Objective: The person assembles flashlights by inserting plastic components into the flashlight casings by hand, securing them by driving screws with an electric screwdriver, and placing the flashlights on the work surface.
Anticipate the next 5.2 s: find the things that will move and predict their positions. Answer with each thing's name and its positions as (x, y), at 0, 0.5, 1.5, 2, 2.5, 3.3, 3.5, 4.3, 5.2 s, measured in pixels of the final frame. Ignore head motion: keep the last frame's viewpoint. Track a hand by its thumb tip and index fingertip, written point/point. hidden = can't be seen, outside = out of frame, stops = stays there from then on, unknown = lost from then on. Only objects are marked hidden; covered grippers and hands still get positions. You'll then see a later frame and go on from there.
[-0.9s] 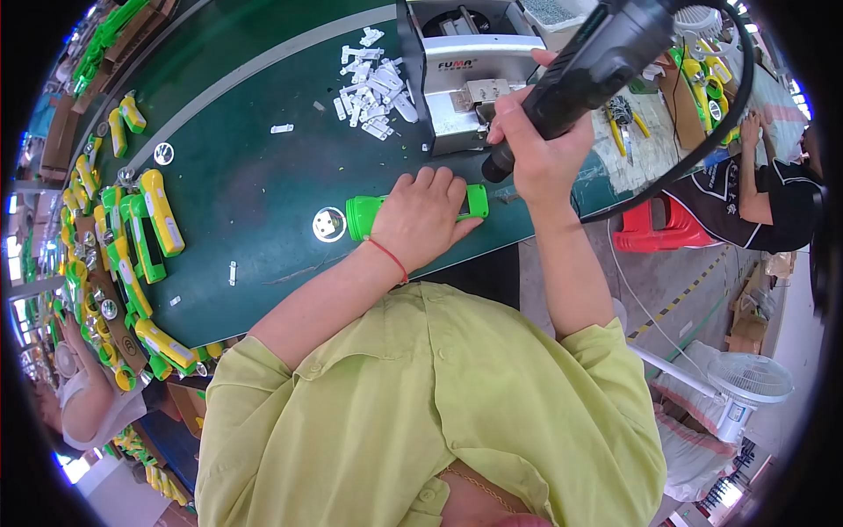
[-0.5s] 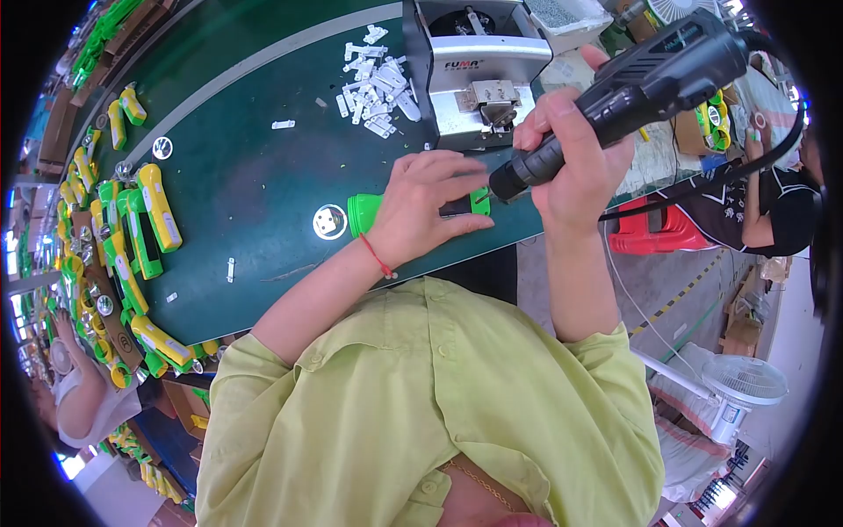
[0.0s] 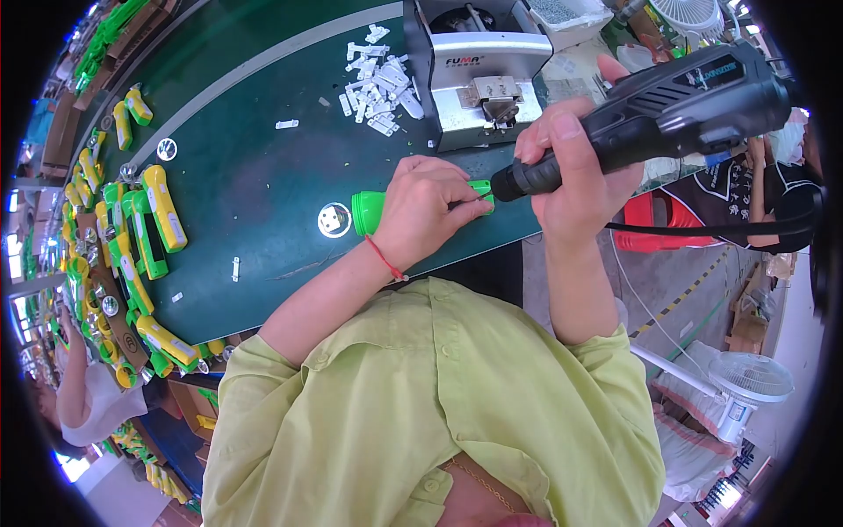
black electric screwdriver: (643, 123) (644, 122) (584, 122) (590, 136) (623, 39) (601, 173) (597, 169) (585, 154) (573, 23)
green flashlight with solar panel: (423, 206) (424, 204) (423, 206) (423, 204) (427, 186) (427, 187) (426, 187) (429, 189) (492, 181)
left hand: (484, 210)/(471, 203) (486, 212)/(472, 196) (477, 223)/(462, 184) (477, 220)/(465, 181) (450, 211)/(436, 162) unknown
right hand: (559, 122)/(596, 60) (552, 123)/(590, 65) (494, 126)/(536, 98) (511, 132)/(540, 110) (538, 42)/outside (506, 154)/(546, 120) (503, 154)/(518, 147) (512, 157)/(554, 118) (518, 37)/outside

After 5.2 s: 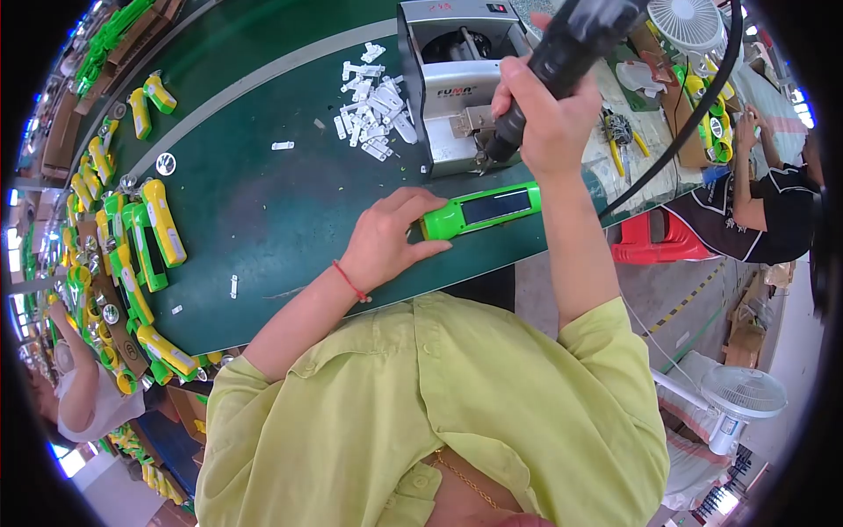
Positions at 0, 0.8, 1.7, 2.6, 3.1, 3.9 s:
black electric screwdriver: (569, 55) (548, 92) (551, 126) (604, 122) (587, 173) (562, 185)
left hand: (443, 245)/(439, 205) (446, 249)/(443, 206) (442, 243)/(438, 200) (444, 238)/(442, 194) (443, 238)/(442, 193) (448, 239)/(450, 191)
right hand: (509, 72)/(534, 22) (469, 121)/(504, 68) (459, 144)/(513, 88) (517, 128)/(558, 75) (489, 178)/(532, 130) (462, 191)/(515, 145)

